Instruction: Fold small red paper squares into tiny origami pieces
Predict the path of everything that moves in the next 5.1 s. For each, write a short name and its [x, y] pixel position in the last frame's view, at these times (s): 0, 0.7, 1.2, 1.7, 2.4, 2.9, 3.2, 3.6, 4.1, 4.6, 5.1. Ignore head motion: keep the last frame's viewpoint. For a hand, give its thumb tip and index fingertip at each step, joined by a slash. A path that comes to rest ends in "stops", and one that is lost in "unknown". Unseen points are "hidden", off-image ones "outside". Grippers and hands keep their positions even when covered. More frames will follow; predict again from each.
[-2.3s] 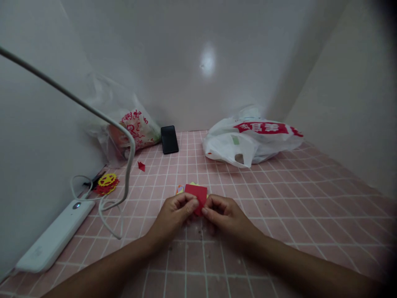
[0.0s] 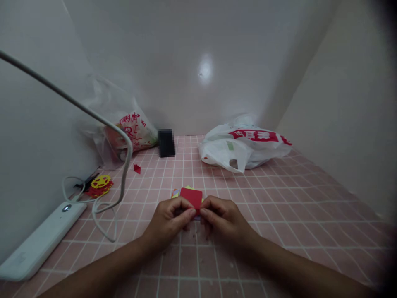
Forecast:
small folded red origami paper: [198, 212] [198, 214] [195, 214] [194, 219] [197, 216] [197, 223] [200, 219] [197, 217] [198, 217] [196, 210] [196, 209]
left hand: [195, 210]/[193, 216] [200, 217]/[193, 221] [196, 208]/[190, 214] [197, 209]/[192, 217] [199, 212]/[191, 219] [200, 222]/[192, 227] [202, 220]/[195, 227] [202, 221]/[195, 227] [198, 213]/[192, 229] [195, 208]/[192, 216] [194, 209]/[190, 209]
right hand: [199, 210]/[203, 218] [199, 212]/[206, 221] [196, 208]/[199, 215] [195, 217]/[200, 226] [195, 209]/[201, 221] [194, 214]/[203, 225] [199, 208]/[205, 223] [198, 211]/[205, 225] [197, 210]/[202, 223] [196, 213]/[201, 221] [197, 208]/[197, 220]

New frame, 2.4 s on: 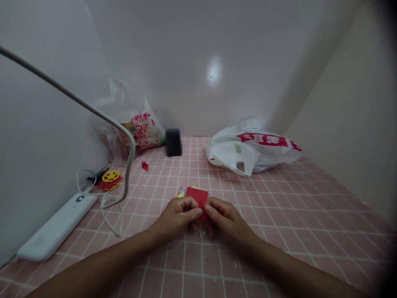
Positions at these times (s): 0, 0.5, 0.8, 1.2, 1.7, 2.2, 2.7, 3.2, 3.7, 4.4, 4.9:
left hand: [206, 211]/[197, 217] [206, 220]/[198, 225] [208, 218]/[200, 225] [209, 219]/[201, 225] [205, 211]/[198, 226] [202, 207]/[198, 214] [201, 207]/[197, 207] [204, 210]/[200, 208] [203, 211]/[198, 206] [204, 209]/[200, 208] [202, 206]/[200, 207]

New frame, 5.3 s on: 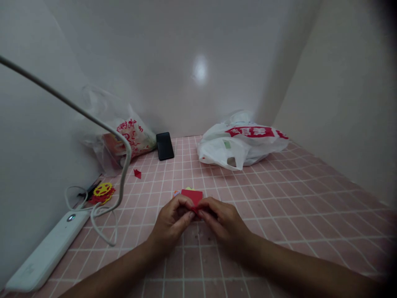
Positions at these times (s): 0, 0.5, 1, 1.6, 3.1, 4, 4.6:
left hand: [194, 213]/[193, 212] [195, 215]/[195, 213] [197, 216]/[196, 213] [196, 214]/[195, 213] [193, 215]/[195, 217] [192, 213]/[194, 216] [190, 206]/[189, 205]
right hand: [199, 211]/[197, 215] [202, 212]/[198, 216] [204, 211]/[199, 215] [200, 211]/[199, 215] [198, 213]/[200, 219] [202, 207]/[206, 209] [202, 212]/[203, 207]

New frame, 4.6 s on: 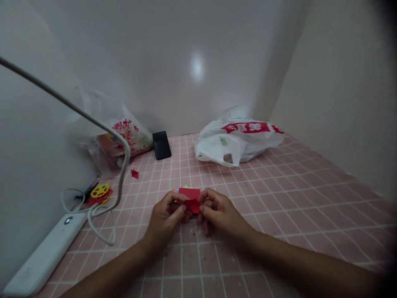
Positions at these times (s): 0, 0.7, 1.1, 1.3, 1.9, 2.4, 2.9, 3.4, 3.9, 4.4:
small folded red origami paper: [193, 206] [192, 207] [193, 212] [192, 216] [191, 220] [193, 220] [195, 225] [195, 219] stops
left hand: [187, 205]/[186, 203] [190, 208]/[186, 198] [190, 211]/[186, 203] [189, 213]/[186, 203] [189, 214]/[187, 204] [191, 219]/[190, 206] [195, 221]/[191, 209] [193, 211]/[190, 208] stops
right hand: [198, 210]/[199, 205] [193, 210]/[200, 213] [193, 203]/[197, 214] [191, 206]/[197, 216] [188, 212]/[196, 220] [189, 214]/[197, 219] [191, 215]/[195, 219] [191, 209]/[196, 212] stops

